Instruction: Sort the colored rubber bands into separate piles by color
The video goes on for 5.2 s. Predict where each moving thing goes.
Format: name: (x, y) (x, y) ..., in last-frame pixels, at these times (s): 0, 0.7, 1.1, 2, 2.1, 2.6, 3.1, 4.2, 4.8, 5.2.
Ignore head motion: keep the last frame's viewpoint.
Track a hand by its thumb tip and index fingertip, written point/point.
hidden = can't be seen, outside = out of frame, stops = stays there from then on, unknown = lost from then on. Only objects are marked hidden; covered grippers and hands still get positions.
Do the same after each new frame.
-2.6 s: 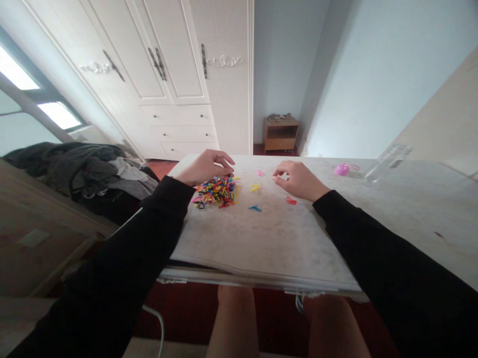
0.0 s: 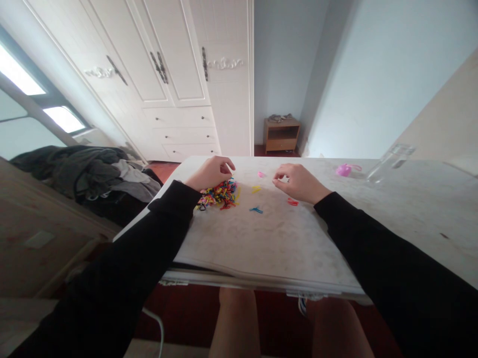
blue rubber band: hidden (248, 183) (247, 185) (250, 186) (249, 187) (251, 189) (252, 189) (258, 207) hidden hidden
left hand: (230, 177)/(233, 174) (246, 182)/(246, 175) (247, 184)/(246, 176) (250, 185)/(248, 179) (250, 185)/(248, 179) (252, 187)/(250, 180) (252, 184)/(249, 180) (234, 178)/(236, 176) (231, 188)/(235, 183) (230, 182)/(234, 177)
right hand: (275, 181)/(275, 185) (259, 196)/(248, 186) (260, 191)/(256, 189) (255, 195)/(249, 192) (254, 197)/(247, 193) (254, 195)/(249, 196) (255, 194)/(253, 200) (260, 204)/(254, 203) (262, 194)/(256, 196) (264, 193)/(257, 196)

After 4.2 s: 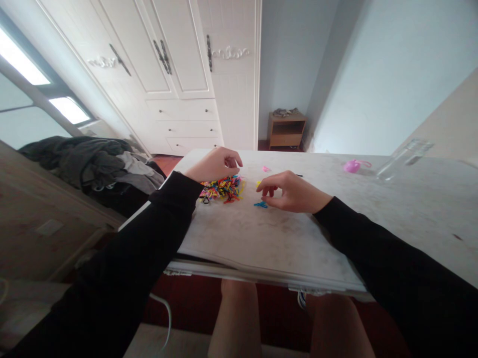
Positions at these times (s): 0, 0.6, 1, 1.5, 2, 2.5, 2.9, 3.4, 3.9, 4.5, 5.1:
blue rubber band: hidden (239, 179) (237, 177) (236, 175) (241, 172) (248, 182) (254, 190) (262, 200) stops
left hand: (238, 172)/(240, 170) (236, 181)/(239, 177) (234, 176)/(238, 171) (235, 175)/(237, 170) (240, 170)/(243, 165) (254, 176)/(252, 171) (254, 177)/(253, 171) (253, 177)/(252, 171) (254, 175)/(249, 170) (252, 174)/(249, 171) (259, 184)/(258, 177)
right hand: (265, 199)/(258, 198) (267, 189)/(260, 191) (269, 188)/(261, 190) (269, 189)/(262, 191) (270, 186)/(264, 189) (258, 197)/(246, 188) (257, 197)/(242, 184) (259, 192)/(252, 188) (255, 202)/(248, 196) (261, 192)/(264, 198) (262, 183)/(259, 184)

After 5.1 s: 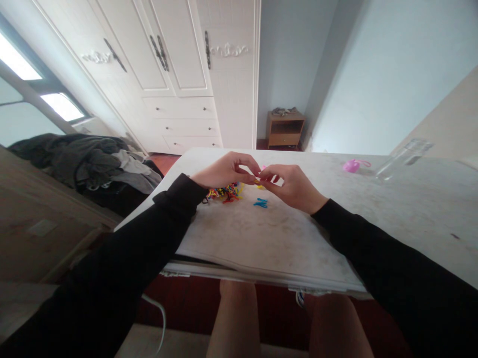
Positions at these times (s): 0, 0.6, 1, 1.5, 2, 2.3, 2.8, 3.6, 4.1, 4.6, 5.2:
pink rubber band: (259, 179) (274, 172) (273, 173) (265, 171) (265, 171) (265, 171) (265, 171) (265, 171) hidden hidden hidden
left hand: (259, 184)/(258, 176) (257, 179)/(253, 172) (256, 176)/(250, 170) (255, 177)/(251, 172) (256, 178)/(252, 173) (256, 178)/(253, 173) (256, 176)/(255, 171) (251, 170)/(251, 168) stops
right hand: (261, 182)/(259, 184) (275, 171)/(274, 174) (281, 173)/(274, 175) (275, 175)/(268, 167) (268, 180)/(266, 183) (267, 181)/(265, 181) (259, 189)/(250, 185) (271, 174)/(268, 174) (268, 176)/(263, 175) (270, 174)/(265, 170) (269, 174)/(267, 176)

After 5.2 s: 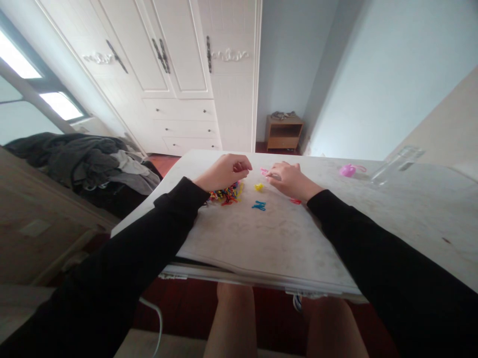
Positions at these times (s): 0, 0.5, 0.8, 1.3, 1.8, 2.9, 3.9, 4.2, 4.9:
black rubber band: hidden hidden hidden hidden hidden (253, 178) (297, 178) stops
left hand: (247, 173)/(249, 173) (244, 170)/(246, 170) (241, 168)/(243, 169) (237, 184)/(238, 180) (234, 180)/(237, 176) (256, 186)/(254, 174) stops
right hand: (268, 177)/(266, 179) (269, 178)/(266, 176) (269, 177)/(265, 174) (274, 168)/(273, 171) (273, 168)/(273, 172) (256, 180)/(252, 182) (302, 174)/(299, 175) (298, 168)/(296, 173) (259, 192)/(254, 194)

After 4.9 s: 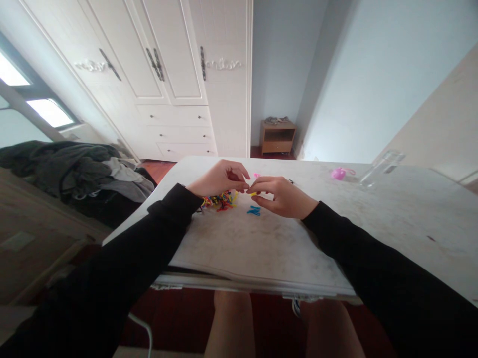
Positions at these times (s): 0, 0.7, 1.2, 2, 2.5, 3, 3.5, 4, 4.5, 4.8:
blue rubber band: (247, 191) (254, 210) (254, 210) (254, 210) (254, 210) (254, 210) hidden hidden hidden hidden
yellow rubber band: hidden hidden (236, 195) (247, 189) (249, 192) (254, 192) (254, 192) hidden hidden hidden
yellow rubber band: hidden hidden hidden hidden hidden hidden (244, 187) (246, 188) (251, 192) (254, 192)
left hand: (250, 189)/(248, 182) (239, 187)/(239, 184) (235, 195)/(240, 191) (246, 191)/(248, 182) (247, 192)/(248, 183) (246, 190)/(246, 182) (246, 187)/(244, 180) (246, 186)/(244, 179) (245, 182)/(242, 178) (238, 180)/(238, 178)
right hand: (253, 197)/(248, 200) (255, 199)/(255, 206) (257, 195)/(262, 204) (252, 199)/(247, 201) (253, 197)/(246, 198) (257, 193)/(255, 195) (260, 190)/(258, 192) (250, 203)/(241, 198) (253, 197)/(247, 196) (258, 194)/(256, 195)

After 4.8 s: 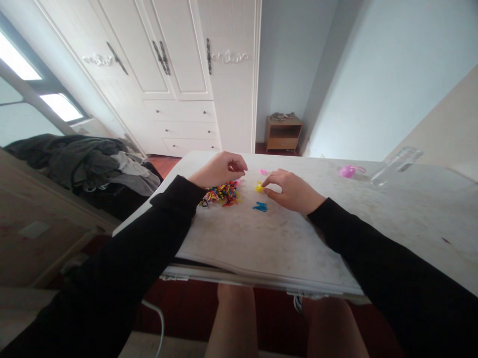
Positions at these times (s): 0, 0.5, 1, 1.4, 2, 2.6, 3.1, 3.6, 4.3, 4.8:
yellow rubber band: hidden hidden hidden (233, 181) (248, 185) (257, 186) stops
pink rubber band: hidden hidden hidden hidden hidden (247, 182) (248, 178) (250, 181) (263, 171) (263, 172)
left hand: (244, 175)/(244, 174) (232, 179)/(236, 179) (226, 187)/(234, 188) (231, 182)/(236, 179) (249, 186)/(247, 179) (250, 185)/(245, 176) (250, 181)/(245, 174) (250, 183)/(248, 177) (248, 166)/(245, 163) (243, 168)/(244, 166)
right hand: (264, 190)/(262, 191) (266, 188)/(266, 193) (265, 188)/(265, 194) (265, 188)/(264, 193) (255, 200)/(244, 191) (261, 187)/(255, 189) (266, 187)/(263, 190) (262, 189)/(256, 189) (268, 182)/(260, 177) (269, 181)/(264, 173)

